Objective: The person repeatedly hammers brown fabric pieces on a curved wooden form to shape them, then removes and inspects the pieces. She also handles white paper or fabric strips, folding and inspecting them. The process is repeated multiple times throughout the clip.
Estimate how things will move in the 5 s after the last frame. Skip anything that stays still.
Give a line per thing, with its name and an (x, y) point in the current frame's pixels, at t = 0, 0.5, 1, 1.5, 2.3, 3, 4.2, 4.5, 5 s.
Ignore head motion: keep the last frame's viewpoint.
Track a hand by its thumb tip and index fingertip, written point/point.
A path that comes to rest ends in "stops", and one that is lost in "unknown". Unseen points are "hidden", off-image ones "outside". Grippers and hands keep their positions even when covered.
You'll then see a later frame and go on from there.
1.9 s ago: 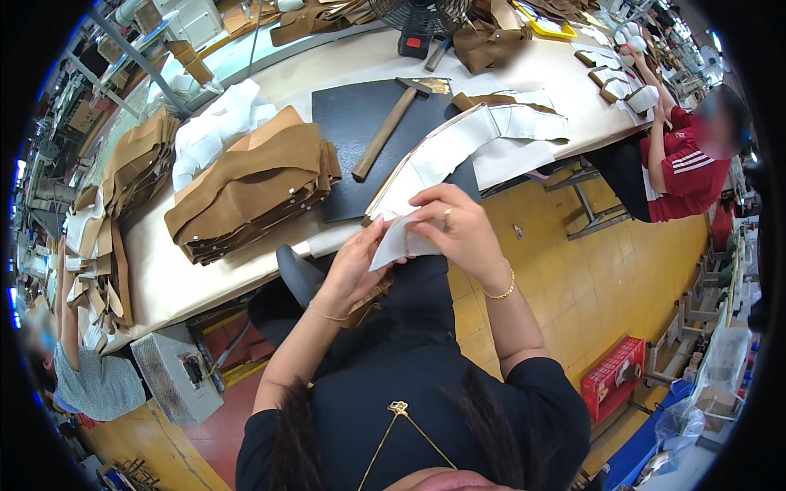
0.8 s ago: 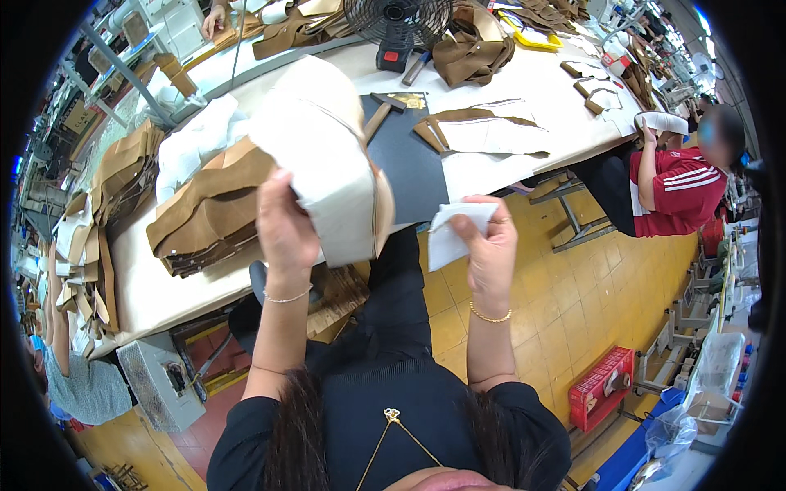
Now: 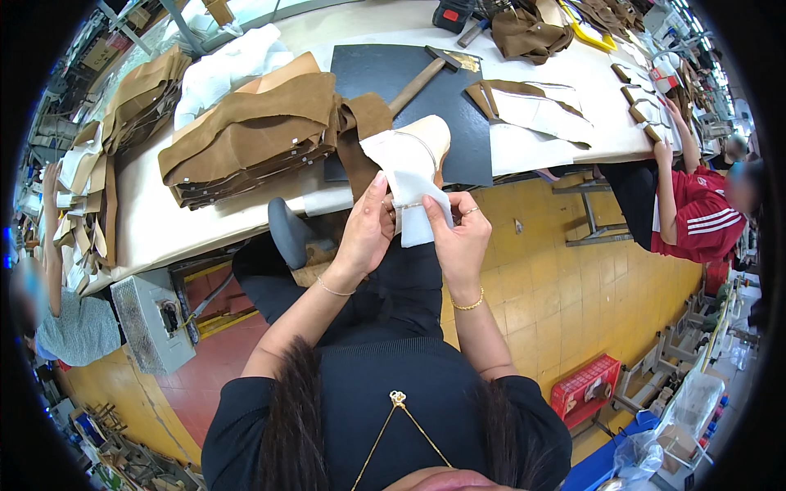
brown suede shoe upper with white lining: (395, 147) (398, 147) (400, 150) (400, 153) (405, 160) (411, 166) (408, 170) (406, 169) (404, 163)
white fabric reinforcement piece: (415, 206) (417, 208) (412, 208) (404, 214) (405, 218) (409, 217) (411, 222) (407, 215) (405, 209)
left hand: (375, 176)/(405, 175) (414, 199)/(409, 178) (411, 200)/(402, 172) (398, 206)/(398, 179) (404, 214)/(404, 201) (409, 211)/(408, 199) (414, 214)/(412, 214) (411, 212)/(409, 211) (416, 210)/(417, 207)
right hand: (426, 197)/(434, 201) (426, 202)/(434, 203) (422, 206)/(433, 200) (432, 192)/(425, 195) (436, 204)/(432, 213) (417, 215)/(431, 214) (415, 221)/(432, 226) (420, 220)/(437, 206) (418, 186)/(438, 199)

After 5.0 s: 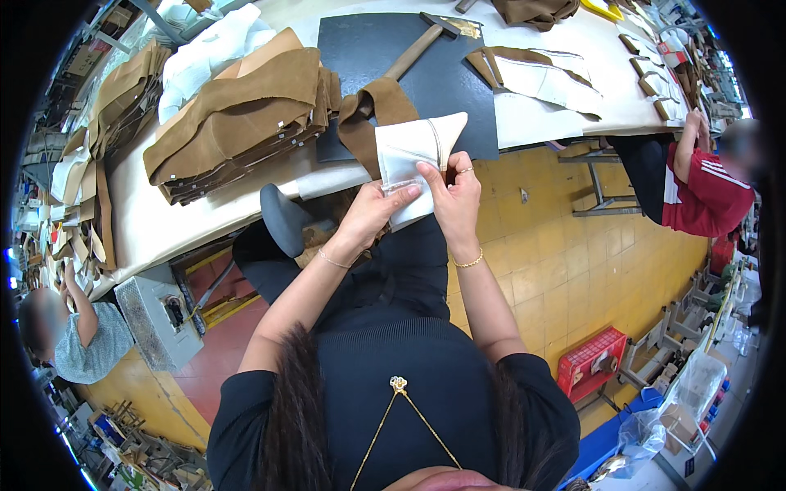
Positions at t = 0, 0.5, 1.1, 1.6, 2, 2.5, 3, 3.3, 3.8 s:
brown suede shoe upper with white lining: (403, 137) (400, 133) (400, 167) (318, 275) (266, 191) (295, 194) (299, 197) stops
white fabric reinforcement piece: (405, 187) (405, 191) (387, 206) (308, 251) hidden hidden hidden hidden hidden
wooden-handled hammer: (415, 50) (415, 50) (415, 50) (415, 50) (415, 50) (415, 50) (415, 50) (415, 50) (421, 68)
left hand: (417, 188)/(418, 183) (413, 195)/(412, 183) (393, 211)/(394, 197) (275, 276)/(274, 255) (239, 246)/(239, 218) (278, 238)/(270, 205) (299, 249)/(267, 208) (317, 233)/(270, 214) (316, 227)/(270, 216)
right hand: (418, 162)/(441, 174) (411, 163)/(431, 156) (451, 164)/(456, 138) (348, 233)/(350, 204) (328, 200)/(299, 199) (348, 203)/(300, 200) (344, 211)/(300, 200) (341, 217)/(302, 198) (416, 57)/(435, 41)

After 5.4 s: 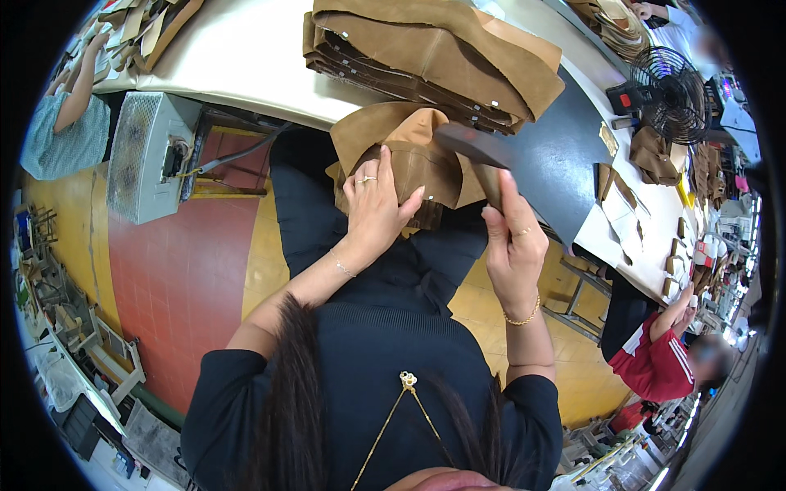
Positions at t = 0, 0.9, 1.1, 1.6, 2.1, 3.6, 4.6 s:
wooden-handled hammer: (491, 184) (464, 232) (451, 233) (438, 263) (445, 232) (470, 196) (476, 193)
right hand: (473, 207)/(482, 168) (453, 243)/(455, 211) (448, 245)/(443, 221) (447, 260)/(426, 247) (452, 242)/(437, 219) (473, 217)/(463, 177) (458, 209)/(475, 174)

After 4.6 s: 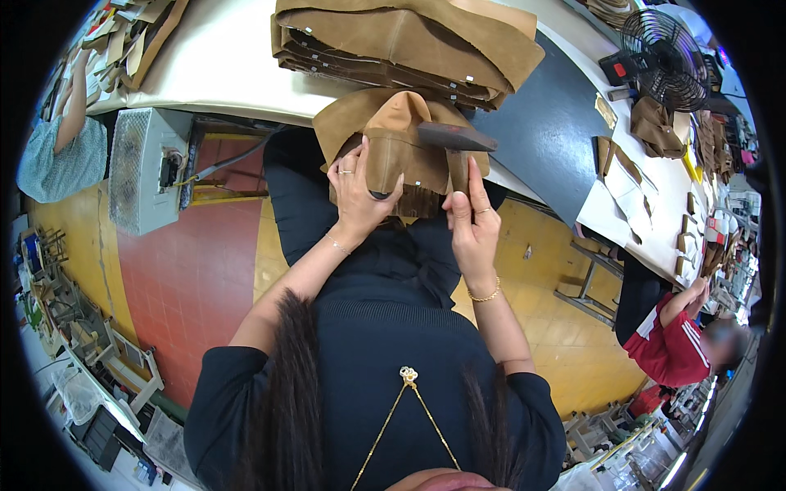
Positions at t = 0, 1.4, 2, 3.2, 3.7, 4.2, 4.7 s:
brown suede shoe upper with white lining: (399, 145) (396, 142) (401, 143) (403, 153) (399, 152) (404, 134) (394, 95)
wooden-handled hammer: (459, 174) (484, 202) (579, 153) stops
left hand: (399, 180)/(368, 138) (393, 198)/(360, 145) (365, 177)/(353, 133) (307, 146)/(317, 150) (287, 128)/(292, 128) (284, 104)/(291, 105) (222, 104)/(230, 96)
right hand: (445, 192)/(460, 155) (482, 204)/(490, 183) (415, 186)/(441, 135) (480, 187)/(466, 189) (516, 189)/(498, 198) (530, 162)/(508, 175) (577, 160)/(562, 143)

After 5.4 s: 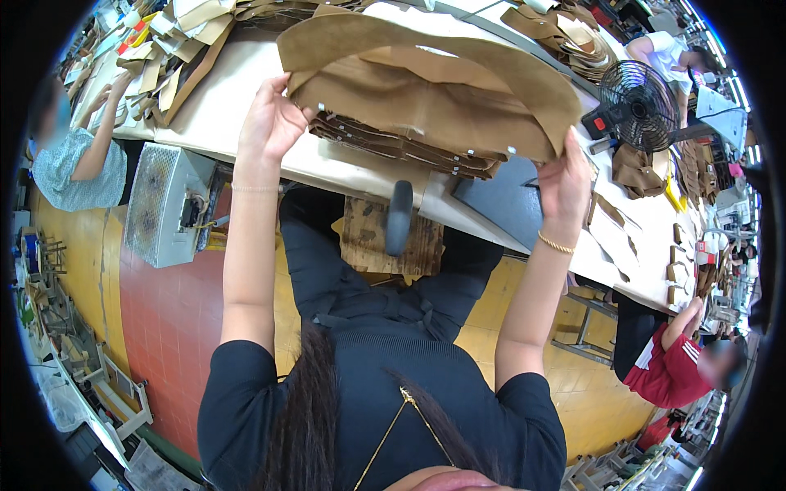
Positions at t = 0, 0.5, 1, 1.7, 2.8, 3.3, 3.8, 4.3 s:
brown suede shoe upper with white lining: (424, 88) (435, 38) (456, 16) (417, 109) (418, 99) stops
white fabric reinforcement piece: hidden (435, 40) (455, 16) hidden hidden hidden hidden hidden
left hand: (279, 77)/(297, 69) (284, 28)/(301, 18) outside (322, 99)/(320, 69) (380, 36)/(377, 36) (401, 102)/(412, 73) (527, 207)/(550, 188) (578, 198)/(580, 181)
right hand: (570, 132)/(552, 118) (582, 83)/(565, 76) (615, 76)/(605, 64) (515, 138)/(522, 137) (500, 78)/(502, 93) (534, 133)/(541, 130) (583, 204)/(584, 206) (603, 220)/(598, 215)

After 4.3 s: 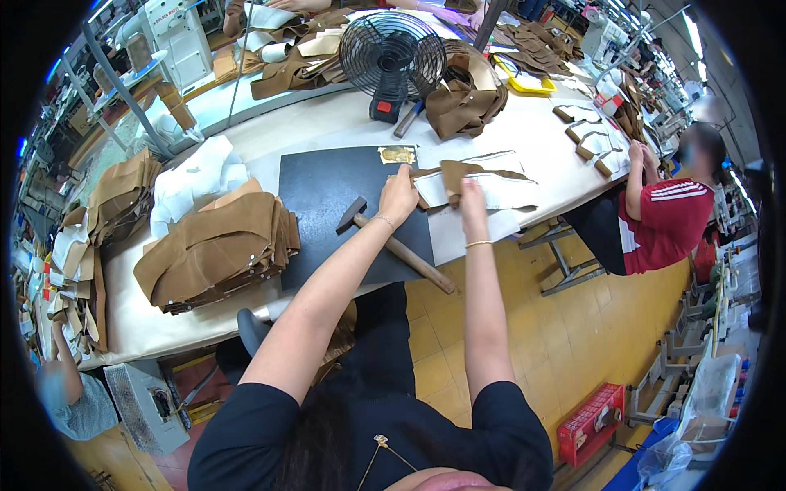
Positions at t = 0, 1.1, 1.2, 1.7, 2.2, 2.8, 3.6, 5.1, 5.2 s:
brown suede shoe upper with white lining: (489, 187) (394, 206) (398, 207) (396, 206) (394, 206) (389, 210) stops
brown suede shoe upper with white lining: (436, 189) (384, 151) stops
white fabric reinforcement piece: hidden hidden hidden (178, 192) (107, 244) (168, 283) (190, 310) (180, 347) (181, 350)
left hand: (412, 187)/(404, 170) (238, 141)/(224, 133) (201, 157)/(177, 158) (183, 181)/(171, 183) (84, 242)/(97, 234) (125, 271)/(145, 245) (211, 334)/(172, 327) (123, 393)/(124, 399) (119, 384)/(120, 388)
right hand: (462, 176)/(456, 176) (356, 227)/(359, 220) (357, 231)/(359, 223) unknown

